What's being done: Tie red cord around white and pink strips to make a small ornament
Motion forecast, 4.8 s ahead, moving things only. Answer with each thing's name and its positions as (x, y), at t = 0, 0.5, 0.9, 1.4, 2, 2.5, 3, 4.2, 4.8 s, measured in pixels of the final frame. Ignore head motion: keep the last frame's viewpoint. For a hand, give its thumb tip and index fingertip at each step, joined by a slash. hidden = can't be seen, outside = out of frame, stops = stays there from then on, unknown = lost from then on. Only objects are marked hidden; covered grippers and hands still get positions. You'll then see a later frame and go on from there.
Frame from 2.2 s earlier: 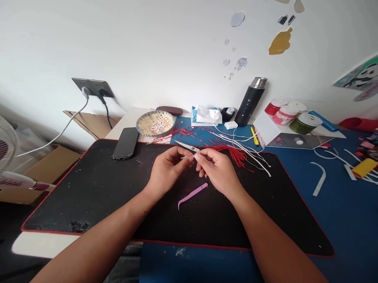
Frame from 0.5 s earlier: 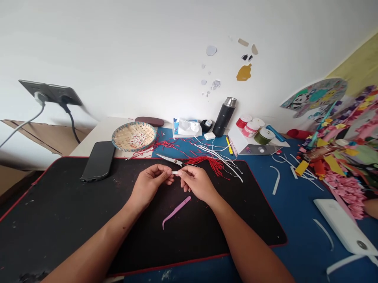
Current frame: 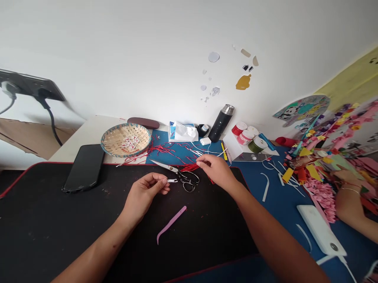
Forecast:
small white folded strip: (172, 181) (172, 180) (172, 180) (176, 186) (179, 191) (176, 185) (173, 183) stops
short red cord: hidden hidden (203, 158) (180, 195) (177, 200) (179, 196) (171, 195) (174, 182) (173, 195)
left hand: (170, 179)/(167, 181) (169, 178)/(168, 182) (169, 178)/(167, 181) (175, 184)/(173, 186) (177, 188)/(179, 184) (174, 184)/(173, 183) (169, 181)/(170, 182) (170, 180)/(168, 180) (169, 179)/(168, 179)
right hand: (198, 163)/(196, 163) (201, 160)/(200, 161) (202, 152)/(200, 154) (176, 177)/(178, 179) (174, 187)/(176, 189) (174, 188)/(175, 191) (171, 197)/(173, 200) (180, 184)/(181, 188) (176, 199)/(174, 202)

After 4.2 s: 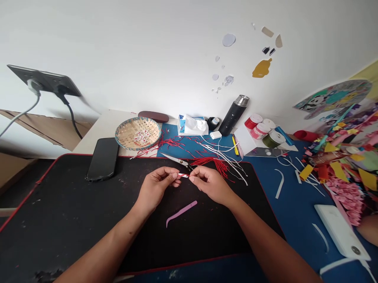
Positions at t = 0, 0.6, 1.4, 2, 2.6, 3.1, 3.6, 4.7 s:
small white folded strip: (183, 175) (182, 174) (187, 179) (185, 179) (187, 177) (187, 179) stops
short red cord: (185, 176) (184, 188) (188, 188) (180, 184) (185, 184) (183, 185) (185, 187) (185, 191)
left hand: (181, 173)/(179, 173) (180, 172)/(179, 172) (185, 178)/(184, 177) (183, 177)/(183, 176) (184, 177)/(184, 176) (184, 177)/(184, 176) (188, 181)/(188, 183) (184, 178)/(184, 179)
right hand: (191, 177)/(191, 181) (187, 191)/(185, 194) (190, 176)/(189, 178) (177, 193)/(173, 195) (195, 182)/(194, 178) (185, 191)/(182, 196) (188, 175)/(190, 184) (181, 184)/(180, 194)

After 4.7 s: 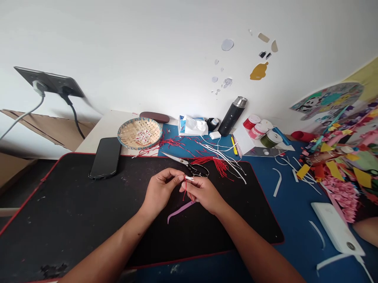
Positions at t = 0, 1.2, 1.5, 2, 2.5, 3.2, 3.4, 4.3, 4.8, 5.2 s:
small white folded strip: (189, 178) (191, 181) (192, 184) (189, 178) (190, 183) (183, 175) (180, 173) (184, 175) (185, 178) (189, 181)
short red cord: (185, 189) (187, 179) (188, 183) (185, 182) (187, 188) (186, 181) (184, 177) (184, 178) (183, 180) (187, 182)
left hand: (185, 176)/(184, 177) (190, 178)/(186, 179) (192, 182)/(188, 181) (184, 177)/(185, 178) (189, 179)/(186, 179) (181, 172)/(178, 171) (179, 171)/(176, 169) (184, 173)/(180, 173) (182, 174)/(182, 174) (186, 179)/(189, 179)
right hand: (181, 182)/(181, 191) (192, 172)/(192, 179) (187, 176)/(189, 185) (185, 181)/(184, 190) (181, 184)/(181, 195) (189, 186)/(186, 193) (190, 187)/(188, 191) (188, 177)/(188, 182) (186, 184)/(184, 187) (190, 180)/(189, 185)

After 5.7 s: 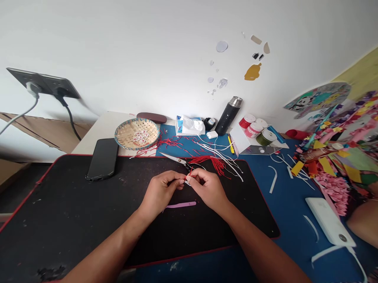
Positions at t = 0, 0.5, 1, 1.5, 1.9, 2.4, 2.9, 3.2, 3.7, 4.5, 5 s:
small white folded strip: (187, 181) (187, 180) (189, 183) (184, 177) (187, 180) (188, 182) (187, 179) (183, 176) (183, 174) stops
short red cord: (185, 180) (186, 178) (186, 176) (184, 175) (185, 179) (185, 182) (184, 173) (181, 172) stops
left hand: (183, 179)/(187, 180) (185, 180)/(187, 181) (187, 180)/(186, 181) (184, 175)/(182, 177) (184, 179)/(185, 180) (186, 183)/(188, 184) (185, 178)/(183, 179) (183, 175)/(180, 177) (182, 176)/(181, 178) (179, 172)/(177, 175) (179, 171)/(177, 175)
right hand: (188, 177)/(188, 182) (187, 176)/(188, 181) (187, 173)/(186, 177) (187, 175)/(186, 178) (188, 175)/(186, 179) (186, 174)/(184, 179) (188, 169)/(185, 171) (187, 175)/(185, 176) (184, 173)/(182, 177) (180, 177)/(179, 180) (179, 177)/(177, 182)

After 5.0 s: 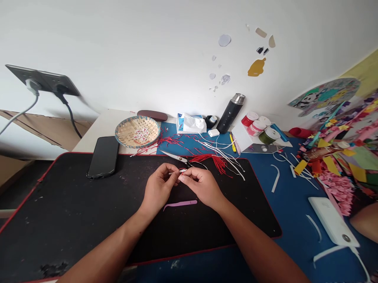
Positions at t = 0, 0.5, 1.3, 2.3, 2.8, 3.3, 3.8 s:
left hand: (180, 170)/(178, 173) (179, 174)/(180, 175) stops

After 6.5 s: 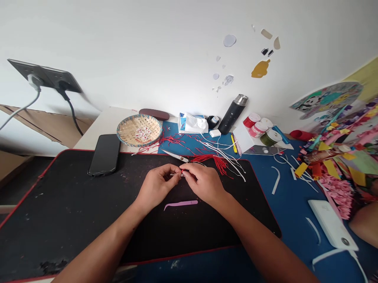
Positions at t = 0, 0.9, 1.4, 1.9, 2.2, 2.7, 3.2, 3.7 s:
right hand: (186, 172)/(179, 169) (182, 174)/(182, 178) (183, 178)/(181, 180) (183, 177)/(180, 180) (185, 175)/(181, 176) (184, 175)/(181, 178) (183, 179)/(182, 180) (184, 176)/(185, 176)

